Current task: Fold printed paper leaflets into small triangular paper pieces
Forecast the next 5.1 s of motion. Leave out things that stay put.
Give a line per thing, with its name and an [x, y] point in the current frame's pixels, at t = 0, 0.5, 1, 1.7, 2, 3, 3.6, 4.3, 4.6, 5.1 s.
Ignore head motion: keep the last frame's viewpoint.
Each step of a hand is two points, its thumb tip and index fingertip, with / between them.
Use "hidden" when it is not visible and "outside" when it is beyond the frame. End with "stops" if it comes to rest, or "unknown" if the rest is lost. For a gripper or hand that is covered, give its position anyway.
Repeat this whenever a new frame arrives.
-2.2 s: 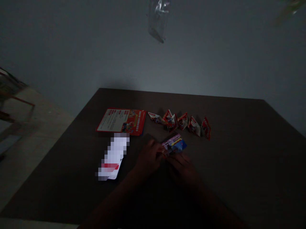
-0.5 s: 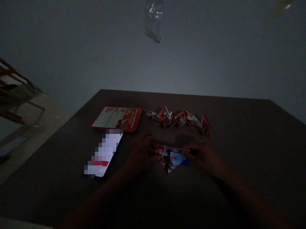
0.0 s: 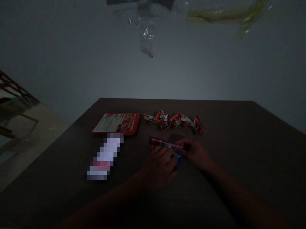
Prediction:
left hand: [178, 168]/[176, 161] [173, 158]/[174, 160] [166, 158]/[170, 156] [173, 170]/[169, 162] [162, 167]/[168, 164] [160, 155]/[165, 150] [160, 155]/[162, 149] [158, 153]/[162, 153] [159, 154]/[164, 155] [159, 154]/[162, 151]
right hand: [175, 149]/[175, 149] [177, 153]/[173, 145] [175, 157]/[170, 147] [178, 167]/[169, 163] [181, 150]/[176, 144] [178, 154]/[175, 153] [178, 152]/[174, 146] [183, 147]/[179, 148] [183, 150]/[176, 152] [174, 154]/[168, 152]

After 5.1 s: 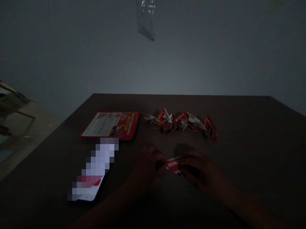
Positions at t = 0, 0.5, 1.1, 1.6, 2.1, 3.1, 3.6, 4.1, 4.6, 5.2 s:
folded red and blue printed leaflet: [174, 165] [174, 167] [178, 173] [181, 177] [184, 174] [182, 191] [176, 183] [170, 166] [169, 169] [172, 168]
left hand: [163, 167]/[166, 162] [165, 169]/[168, 165] [170, 172]/[175, 165] [176, 176]/[175, 168] [176, 173]/[176, 179] [175, 174]/[173, 185] [169, 164]/[166, 179] [156, 147]/[155, 165] [157, 148]/[156, 165] [155, 150]/[155, 168]
right hand: [183, 169]/[176, 167] [181, 173]/[174, 164] [181, 173]/[177, 166] [178, 179]/[177, 179] [182, 174]/[181, 176] [181, 179]/[181, 186] [181, 177]/[180, 183] [184, 184]/[183, 165] [187, 183]/[180, 172] [187, 173]/[184, 171]

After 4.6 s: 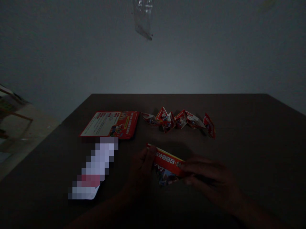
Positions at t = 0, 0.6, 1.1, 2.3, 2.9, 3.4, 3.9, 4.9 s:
folded red and blue printed leaflet: [168, 165] [171, 165] [171, 166] [171, 167] [169, 168] [163, 152] [162, 160] [175, 163]
left hand: [156, 146]/[155, 162] [155, 148]/[154, 166] [155, 147]/[154, 165] [156, 148]/[153, 167] [148, 150]/[150, 162] [160, 151]/[156, 142] [164, 158]/[162, 149] [181, 198]/[172, 148]
right hand: [186, 179]/[179, 168] [185, 169]/[183, 168] [188, 171]/[190, 183] unknown

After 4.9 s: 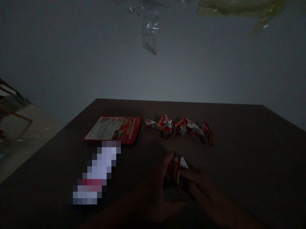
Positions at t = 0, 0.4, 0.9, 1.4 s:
folded red and blue printed leaflet: [177, 169] [179, 177] [178, 178] [177, 184]
left hand: [182, 204]/[174, 153] [188, 207]/[177, 153] [185, 195]/[181, 165] [180, 185]/[176, 182]
right hand: [184, 182]/[176, 191] [184, 176]/[174, 186] [193, 176]/[172, 183] [186, 178]/[180, 168]

